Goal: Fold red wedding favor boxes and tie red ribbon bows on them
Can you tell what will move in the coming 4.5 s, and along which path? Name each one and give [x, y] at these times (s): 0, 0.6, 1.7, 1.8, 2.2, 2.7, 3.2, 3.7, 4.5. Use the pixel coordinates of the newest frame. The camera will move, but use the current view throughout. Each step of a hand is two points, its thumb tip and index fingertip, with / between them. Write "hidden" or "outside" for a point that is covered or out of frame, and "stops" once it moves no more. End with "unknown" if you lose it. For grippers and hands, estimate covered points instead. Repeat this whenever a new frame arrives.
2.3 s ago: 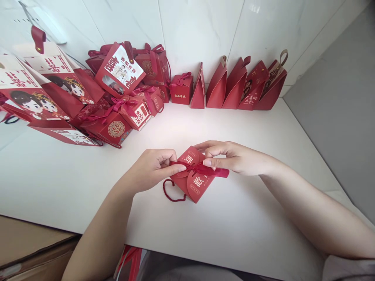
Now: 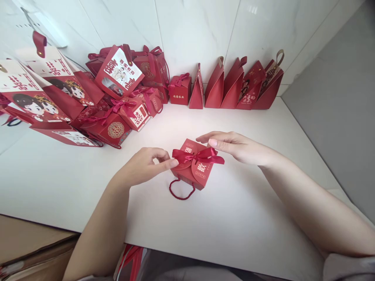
red favor box with white lettering and ribbon bow: [193, 164] [194, 166] [191, 148] [189, 146] [189, 148] [173, 130] [175, 135] [176, 139] [174, 140]
left hand: [176, 162]/[163, 172] [184, 188]/[180, 203] [183, 162]/[175, 128] [182, 160]/[170, 126] [184, 161]/[172, 131] [178, 151]/[152, 123] [175, 151]/[154, 121] [175, 158]/[160, 124] [171, 158]/[160, 122]
right hand: [208, 142]/[200, 152] [205, 151]/[207, 158] [221, 121]/[209, 126] [220, 124]/[211, 126] [220, 128]/[220, 127] [200, 145]/[200, 147] [193, 161]/[186, 163] [200, 147]/[205, 143] [207, 141]/[201, 140]

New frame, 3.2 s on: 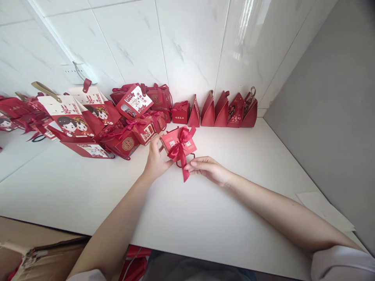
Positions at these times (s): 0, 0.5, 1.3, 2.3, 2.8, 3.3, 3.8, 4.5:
red favor box with white lettering and ribbon bow: [179, 144] [180, 148] [178, 149] [179, 150] [185, 157] [179, 165] stops
left hand: [178, 159]/[163, 135] [178, 165]/[168, 138] [175, 164]/[167, 136] [176, 164]/[168, 136] [180, 170]/[177, 140] [166, 151]/[166, 154] [169, 157]/[165, 162] [169, 151]/[168, 158]
right hand: [192, 163]/[187, 166] [198, 154]/[202, 152] [203, 150]/[199, 149] [192, 168]/[198, 145] [191, 174]/[196, 142] [205, 150]/[197, 153] [193, 155]/[198, 163] [193, 156]/[196, 163]

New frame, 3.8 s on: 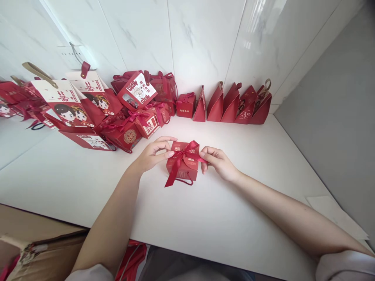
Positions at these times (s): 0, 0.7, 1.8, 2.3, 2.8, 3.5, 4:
red favor box with white lettering and ribbon bow: [183, 161] [181, 162] [190, 156] [193, 143] [196, 141] [186, 138] [185, 139]
left hand: [174, 153]/[169, 158] [174, 146]/[172, 154] [184, 164]/[181, 136] [187, 150]/[187, 144] [189, 158]/[183, 137] [181, 146]/[177, 137] [175, 143]/[180, 141]
right hand: [200, 152]/[205, 161] [200, 153]/[202, 161] [195, 171]/[204, 137] [203, 150]/[202, 135] [207, 143]/[199, 141] [213, 143]/[200, 138] [202, 149]/[201, 139]

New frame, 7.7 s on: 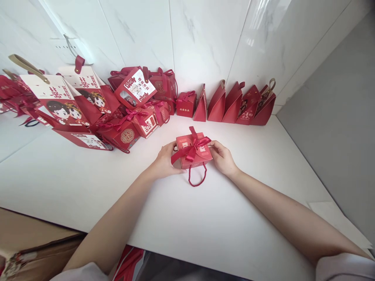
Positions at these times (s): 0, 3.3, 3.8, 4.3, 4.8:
right hand: [209, 148]/[205, 146] [206, 165]/[204, 163] [204, 164]/[201, 164] [203, 163]/[199, 165] [203, 162]/[197, 164]

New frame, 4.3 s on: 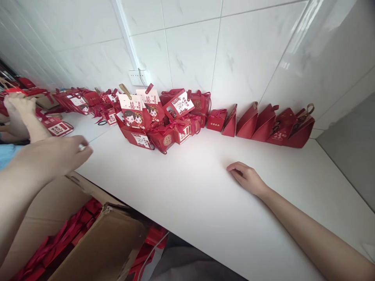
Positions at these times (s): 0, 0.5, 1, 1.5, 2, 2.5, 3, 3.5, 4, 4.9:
red favor box with round gold emblem and ribbon bow: [163, 138] [163, 138] [202, 158] [225, 182] [216, 165] [218, 166] [218, 167] stops
red favor box with cream double-happiness panel: [182, 130] [182, 130] [213, 134] stops
right hand: [232, 170]/[228, 171] [232, 169]/[226, 170] [232, 167]/[226, 168] [251, 194]/[239, 169] [245, 158]/[247, 149] [238, 166]/[235, 164] [237, 165]/[239, 169] [235, 172]/[228, 168] [235, 176]/[232, 174] [233, 169]/[231, 170]

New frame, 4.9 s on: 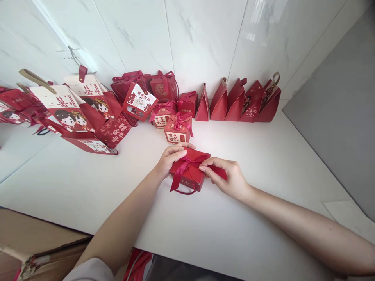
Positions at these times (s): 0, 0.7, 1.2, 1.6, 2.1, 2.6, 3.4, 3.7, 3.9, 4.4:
red favor box with round gold emblem and ribbon bow: [190, 169] [189, 169] [190, 170] [190, 172] [189, 173] [194, 175] [194, 173] [198, 174] [197, 174] [195, 173]
left hand: [187, 151]/[182, 163] [184, 147]/[175, 162] [185, 146]/[180, 161] [187, 150]/[187, 161] [187, 151]/[189, 159] [192, 157]/[184, 168] [189, 149]/[189, 160] [195, 158]/[187, 169] [194, 158]/[188, 169] [190, 155]/[187, 149]
right hand: [202, 168]/[201, 170] [204, 171]/[211, 178] [202, 182]/[212, 190] [223, 157]/[213, 157] [209, 166]/[207, 170] [209, 162]/[216, 173] [208, 165]/[216, 172] [208, 161]/[219, 170] [208, 161]/[220, 169] [208, 160]/[214, 170]

